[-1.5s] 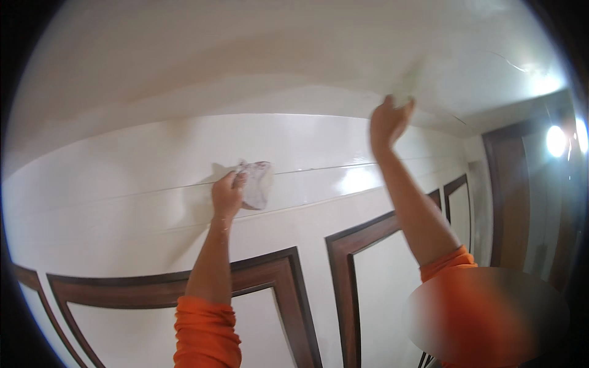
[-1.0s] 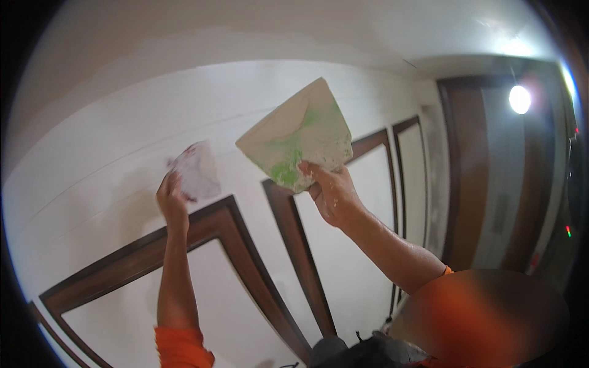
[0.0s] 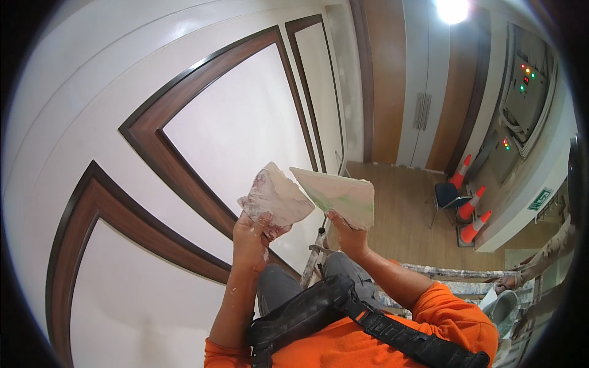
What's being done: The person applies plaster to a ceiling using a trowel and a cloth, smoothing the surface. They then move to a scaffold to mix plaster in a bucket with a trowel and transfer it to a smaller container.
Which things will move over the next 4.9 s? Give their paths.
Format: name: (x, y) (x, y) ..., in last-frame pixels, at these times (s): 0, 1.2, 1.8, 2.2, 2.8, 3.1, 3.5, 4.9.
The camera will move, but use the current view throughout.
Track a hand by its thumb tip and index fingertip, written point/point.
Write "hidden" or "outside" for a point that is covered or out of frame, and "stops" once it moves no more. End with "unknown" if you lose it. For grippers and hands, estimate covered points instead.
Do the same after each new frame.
large green plastic scraper: (341, 196) (316, 204) (343, 272) (379, 306) (383, 333) (350, 327) (351, 349) (343, 335)
small plaster-covered reddish scraper: (276, 198) hidden hidden (323, 292) hidden hidden hidden hidden
left hand: (270, 211)/(269, 199) (156, 153)/(153, 153) (189, 209)/(186, 214) (315, 290)/(320, 274) (368, 331)/(363, 334) (335, 330)/(331, 332) (342, 355)/(337, 354) (337, 349)/(334, 345)
right hand: (328, 216)/(330, 208) (311, 219)/(310, 210) (335, 278)/(331, 278) (371, 314)/(366, 313) outside outside unknown

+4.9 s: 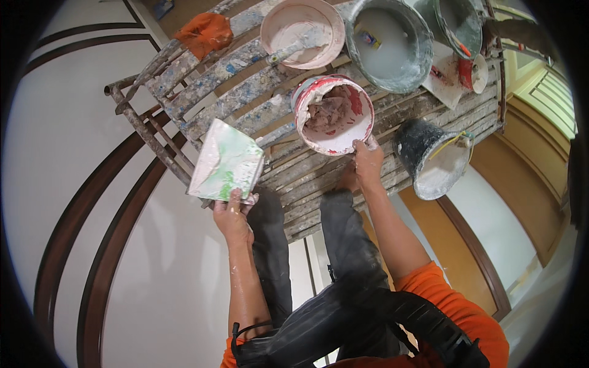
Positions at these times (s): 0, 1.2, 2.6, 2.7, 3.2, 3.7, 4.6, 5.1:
large green plastic scraper: (226, 164) (297, 166) (326, 180) (311, 172) (297, 165) (311, 167) (285, 160) (302, 163)
metal putty knife: (296, 48) (327, 211) (341, 122) (358, 114) (399, 165) (322, 180) (323, 190) (335, 189)
left hand: (236, 189)/(232, 182) (304, 205)/(300, 200) (316, 204)/(314, 194) (311, 202)/(308, 194) (297, 194)/(295, 188) (313, 201)/(313, 195) (296, 190)/(300, 192) (310, 193)/(310, 190)
right hand: (355, 141)/(355, 133) (346, 245)/(342, 224) (351, 147)/(348, 129) (367, 132)/(360, 122) (408, 176)/(402, 166) (332, 210)/(328, 189) (336, 220)/(332, 200) (343, 218)/(339, 203)

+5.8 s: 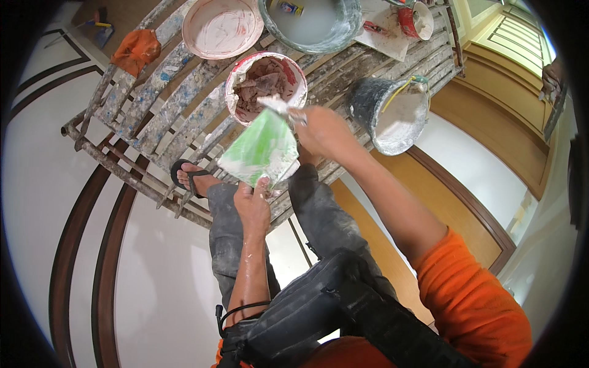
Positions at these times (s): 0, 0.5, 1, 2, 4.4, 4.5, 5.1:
large green plastic scraper: (261, 150) (271, 142) (268, 146) (254, 148) (219, 173) (220, 171) (273, 142)
metal putty knife: (284, 110) (263, 163) (252, 135) (322, 93) (262, 142) (269, 142) (326, 143)
left hand: (264, 178)/(264, 174) (271, 173)/(271, 166) (269, 171)/(266, 163) (250, 171)/(248, 162) (200, 193)/(195, 178) (202, 191)/(196, 177) (193, 159)/(195, 156)
right hand: (298, 125)/(293, 114) (291, 192)/(275, 172) (278, 160)/(263, 139) (337, 98)/(335, 102) (258, 161)/(249, 163) (264, 163)/(254, 165) (305, 164)/(308, 161)

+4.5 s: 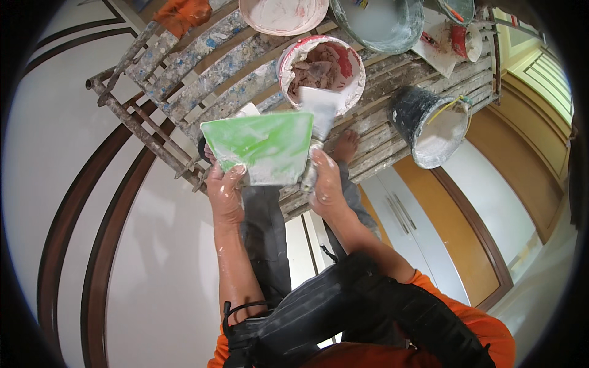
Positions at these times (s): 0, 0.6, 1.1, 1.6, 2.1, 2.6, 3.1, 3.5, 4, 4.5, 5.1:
large green plastic scraper: (260, 147) (320, 127) (310, 131) (298, 110) (289, 95) (314, 113) (320, 124) (303, 112) (327, 108) (274, 109) (286, 105)
small plaster-covered reddish scraper: (247, 110) (232, 116) (240, 102) stops
metal putty knife: (318, 127) (374, 140) (368, 133) (327, 161) (321, 146) (334, 133) (331, 93) (347, 95) (373, 114) (349, 126) (327, 139)
left hand: (236, 165)/(230, 149) (226, 131)/(228, 128) (261, 142)/(268, 137) (299, 147)/(295, 140) (293, 135)/(292, 129) (313, 140)/(311, 131) (313, 147)/(312, 134) (296, 141)/(296, 130) (307, 152)/(313, 124) (291, 133)/(286, 124) (305, 135)/(305, 132)
right hand: (311, 147)/(297, 148) (349, 156)/(353, 154) (349, 156)/(351, 154) (338, 194)/(336, 169) (339, 185)/(330, 159) (349, 178)/(339, 150) (354, 134)/(347, 112) (355, 127)/(354, 106) (355, 143)/(358, 130) (351, 165)/(352, 144) (341, 167)/(339, 147)

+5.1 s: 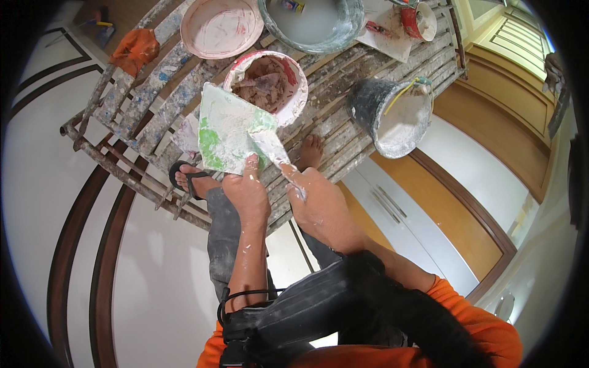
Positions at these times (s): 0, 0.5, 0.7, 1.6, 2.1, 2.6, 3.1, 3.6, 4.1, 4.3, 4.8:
large green plastic scraper: (233, 130) (247, 129) (253, 134) (248, 132) (254, 130) (248, 134) (253, 140) (247, 135) (237, 120) (207, 125) (229, 121)
metal putty knife: (277, 155) (275, 157) (276, 151) (285, 149) (275, 144) (274, 125) (280, 130) (291, 104) (291, 130) (281, 162) (284, 139)
left hand: (255, 155)/(256, 152) (262, 157)/(260, 151) (263, 158)/(260, 151) (246, 151)/(240, 140) (254, 149)/(247, 136) (246, 151)/(239, 136) (250, 156)/(243, 139) (241, 154)/(236, 141) (232, 147)/(221, 139) (227, 149)/(221, 146) (233, 147)/(228, 144)
right hand: (295, 180)/(291, 161) (294, 179)/(284, 158) (296, 174)/(286, 155) (302, 170)/(289, 153) (295, 163)/(283, 145) (288, 146)/(281, 131) (292, 147)/(285, 133) (301, 129)/(298, 113) (299, 153)/(298, 134) (293, 181)/(291, 161) (289, 157)/(287, 141)

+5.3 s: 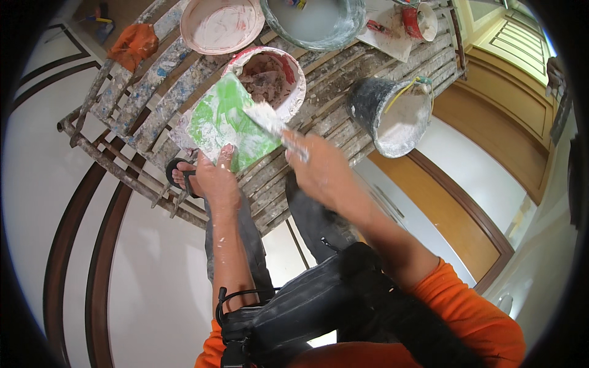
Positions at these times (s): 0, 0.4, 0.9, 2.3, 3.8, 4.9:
large green plastic scraper: (230, 124) (240, 128) (158, 127) (153, 106) stops
small plaster-covered reddish scraper: (181, 132) (181, 132) (181, 132) (195, 156) (256, 134) (254, 110)
metal putty knife: (274, 127) (297, 86) (290, 116) (278, 156) (270, 116) (274, 118)
left hand: (234, 147)/(224, 136) (223, 164)/(225, 147) (168, 159)/(163, 147) (193, 166)/(188, 161) (252, 145)/(248, 137) (238, 137)/(237, 139)
right hand: (293, 154)/(288, 134) (310, 120)/(306, 97) (299, 140)/(291, 125) (293, 184)/(288, 164) (287, 141)/(282, 126) (278, 153)/(276, 136)

